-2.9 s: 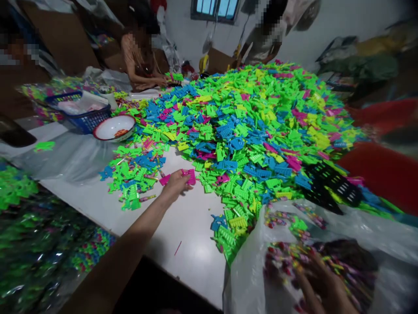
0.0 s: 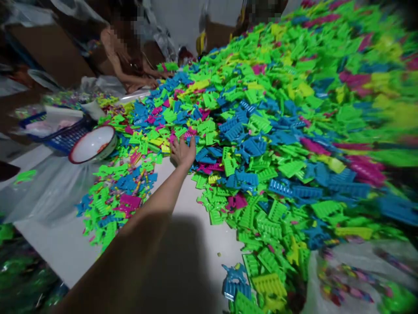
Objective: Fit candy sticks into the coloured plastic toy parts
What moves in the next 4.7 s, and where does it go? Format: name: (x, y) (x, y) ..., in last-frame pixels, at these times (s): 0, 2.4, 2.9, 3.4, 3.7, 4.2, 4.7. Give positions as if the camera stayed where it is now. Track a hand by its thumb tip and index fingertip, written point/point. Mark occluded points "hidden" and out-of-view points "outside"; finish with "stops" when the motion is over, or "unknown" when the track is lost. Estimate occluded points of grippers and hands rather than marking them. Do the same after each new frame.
handful of coloured toy parts: (186, 139) (185, 160) (216, 196) (208, 201) stops
left hand: (192, 139)/(183, 138) (187, 168)/(183, 157) (216, 213)/(216, 199) (157, 198)/(159, 192) (144, 193)/(148, 192) (169, 178)/(176, 174) (92, 190)/(96, 177)

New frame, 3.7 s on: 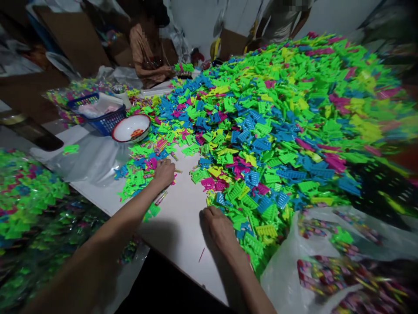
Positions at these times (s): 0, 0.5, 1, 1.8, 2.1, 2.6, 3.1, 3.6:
green plastic toy part: (199, 175) (199, 175) (199, 175) (199, 175) (204, 173) (193, 193) (217, 219) (233, 243)
wrapped candy stick: hidden hidden hidden hidden hidden (233, 226) (232, 225) (250, 249)
left hand: (175, 167)/(176, 167) (199, 156)/(203, 154) (147, 156)/(148, 148) (166, 185)/(171, 182) (202, 179)/(199, 172) (193, 191)/(193, 189) (227, 221)/(216, 207) (243, 246)/(232, 230)
right hand: (211, 217)/(202, 215) (211, 220)/(203, 216) (209, 221)/(204, 218) (214, 241)/(204, 243) (212, 248)/(207, 249) (227, 225)/(226, 217) (236, 230)/(235, 226) (250, 251)/(243, 242)

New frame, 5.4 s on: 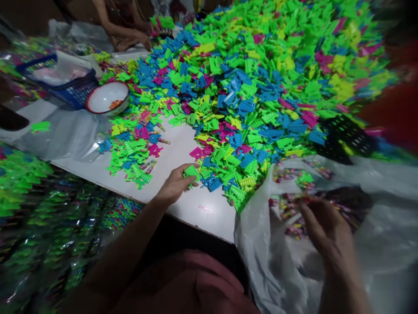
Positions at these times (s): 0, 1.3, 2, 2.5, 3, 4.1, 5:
green plastic toy part: (191, 174) (218, 199) (207, 191) hidden hidden hidden hidden
pink plastic toy part: (197, 154) (197, 154) (197, 154) (203, 150) (197, 175) (223, 202) (219, 206)
wrapped candy stick: (302, 201) (231, 206) (225, 197) hidden hidden hidden hidden
wrapped candy stick: hidden hidden hidden hidden (276, 191) (235, 203) (231, 207)
left hand: (199, 178)/(198, 167) (224, 203)/(223, 202) (211, 190)/(207, 186) (202, 155)/(201, 148) (199, 177)/(196, 170) (231, 203)/(226, 192) (225, 205)/(222, 197)
right hand: (292, 203)/(287, 199) (229, 209)/(227, 206) (241, 207)/(239, 200) (268, 206)/(261, 204) (273, 195)/(271, 189) (236, 205)/(230, 201) (230, 207)/(226, 204)

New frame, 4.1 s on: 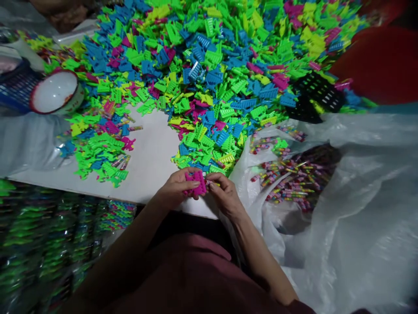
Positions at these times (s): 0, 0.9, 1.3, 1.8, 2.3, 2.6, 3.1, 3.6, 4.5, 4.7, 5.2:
pink plastic toy part: (196, 183) (195, 187) (192, 195) (187, 195) (186, 193) (187, 190) (190, 195) (140, 164) (110, 127) stops
blue plastic toy part: hidden (196, 170) (196, 170) (196, 170) (196, 170) (196, 170) (196, 170) (196, 170) (181, 159) (185, 161) (190, 167)
wrapped candy stick: (210, 182) (207, 187) (205, 196) (200, 195) (198, 196) (199, 190) (199, 196) (154, 156) hidden hidden hidden
wrapped candy stick: hidden hidden hidden hidden hidden hidden hidden hidden (194, 162) (198, 165) (203, 171)
left hand: (202, 183)/(201, 172) (199, 186)/(199, 178) (198, 197)/(195, 189) (192, 198)/(190, 190) (190, 197)/(187, 190) (190, 190)/(187, 183) (191, 193)/(189, 191) (139, 155)/(137, 151) (176, 154)/(178, 152) (187, 157)/(186, 155) (195, 165)/(191, 163)
right hand: (210, 184)/(206, 181) (205, 186)/(204, 184) (201, 197)/(200, 197) (196, 198)/(196, 197) (193, 197)/(193, 196) (194, 190)/(194, 189) (195, 198)/(196, 196) (210, 173)/(208, 165) (189, 163)/(192, 161) (200, 167)/(201, 165) (202, 171)/(201, 170)

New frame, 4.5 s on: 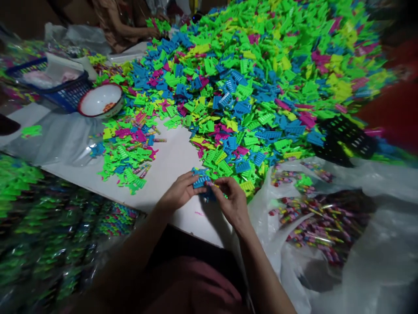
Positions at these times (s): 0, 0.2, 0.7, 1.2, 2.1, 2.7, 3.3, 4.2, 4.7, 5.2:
blue plastic toy part: (201, 180) (204, 182) (208, 189) (212, 194) (168, 167) (147, 154) stops
green plastic toy part: hidden hidden hidden hidden (198, 180) (198, 174) (177, 195) (197, 203) (202, 204) (220, 222)
wrapped candy stick: (215, 186) (219, 189) (223, 196) (230, 204) hidden hidden hidden hidden hidden hidden
left hand: (199, 174)/(199, 172) (209, 180)/(207, 177) (216, 189)/(211, 185) (225, 200)/(215, 191) unknown
right hand: (210, 185)/(212, 184) (221, 192)/(221, 189) (223, 197)/(220, 195) (226, 202)/(225, 202) (274, 210)/(274, 201) (270, 215)/(267, 207) (276, 221)/(268, 215) (211, 208)/(212, 206) (212, 209)/(210, 206) (220, 218)/(215, 213)

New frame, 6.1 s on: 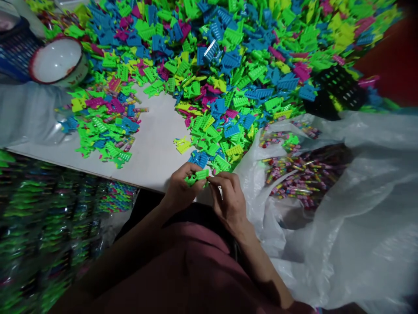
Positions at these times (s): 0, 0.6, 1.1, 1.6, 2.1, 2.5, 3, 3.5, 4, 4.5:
green plastic toy part: (198, 177) (195, 181) (192, 181) (186, 173) (190, 180) (195, 181) (192, 183) (194, 185) (194, 187) (192, 183)
wrapped candy stick: (211, 181) (209, 185) (209, 184) (201, 173) (206, 183) stops
left hand: (204, 180)/(201, 177) (202, 184)/(198, 180) (200, 185)/(196, 181) (195, 174)/(192, 170) (197, 183)/(196, 180) (200, 184)/(200, 181) (200, 188)/(199, 184) (201, 188)/(200, 182) (203, 187)/(201, 181) (201, 187)/(199, 183)
right hand: (214, 186)/(208, 180) (210, 185)/(206, 187) (205, 185)/(204, 187) (204, 175)/(201, 176) (206, 184)/(203, 186) (208, 186)/(204, 188) (205, 188)/(202, 190) (207, 186)/(208, 187) (210, 184)/(208, 181) (207, 185)/(205, 186)

